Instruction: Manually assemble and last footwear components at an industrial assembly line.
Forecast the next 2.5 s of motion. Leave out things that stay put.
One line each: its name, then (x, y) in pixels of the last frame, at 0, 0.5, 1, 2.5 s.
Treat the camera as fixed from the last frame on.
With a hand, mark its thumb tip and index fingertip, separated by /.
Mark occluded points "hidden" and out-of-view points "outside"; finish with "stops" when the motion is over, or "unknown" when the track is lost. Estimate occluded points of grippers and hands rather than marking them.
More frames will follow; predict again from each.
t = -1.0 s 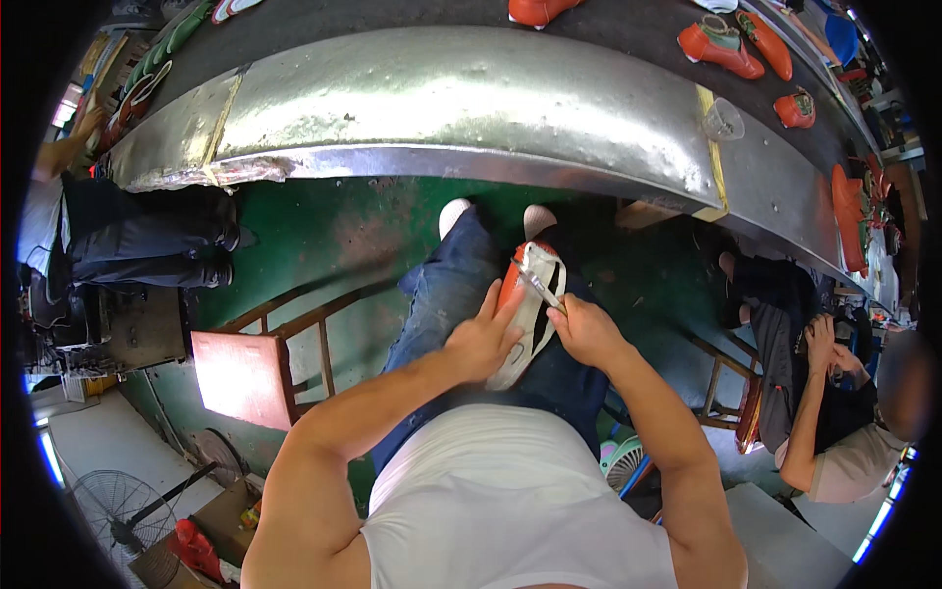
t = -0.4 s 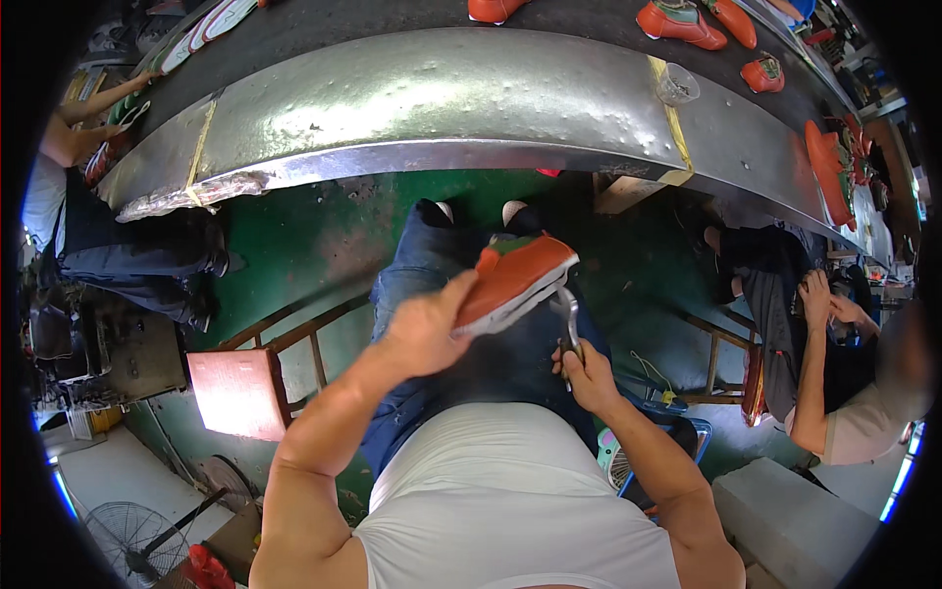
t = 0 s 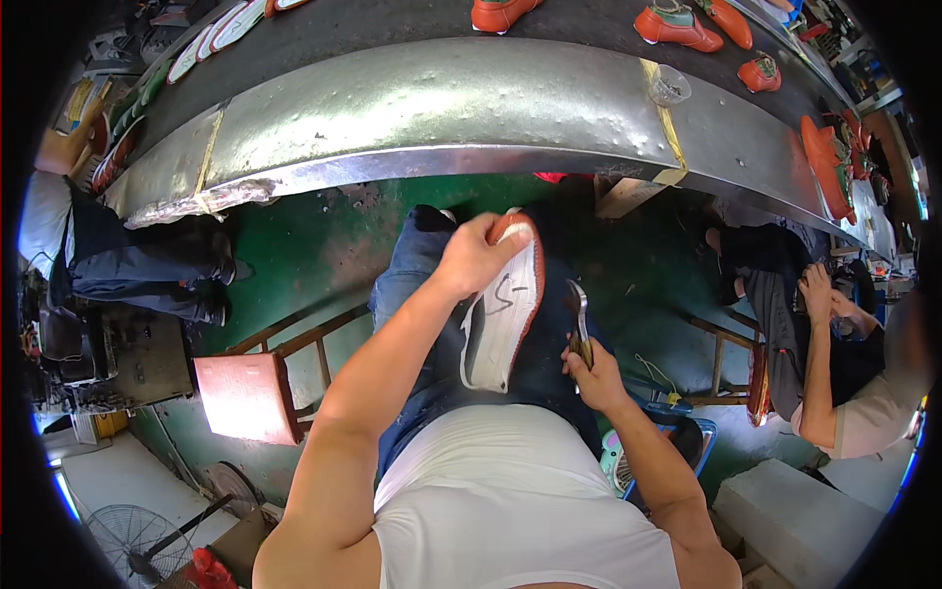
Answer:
metal lasting pliers: (580, 325) (546, 320) (523, 324) (537, 352)
left hand: (526, 241)/(510, 234) (500, 315)/(493, 319) (495, 285)/(491, 269) (522, 301)/(510, 290)
right hand: (569, 356)/(568, 346) (559, 355)/(564, 350) (527, 351)/(533, 343) (550, 370)/(553, 352)

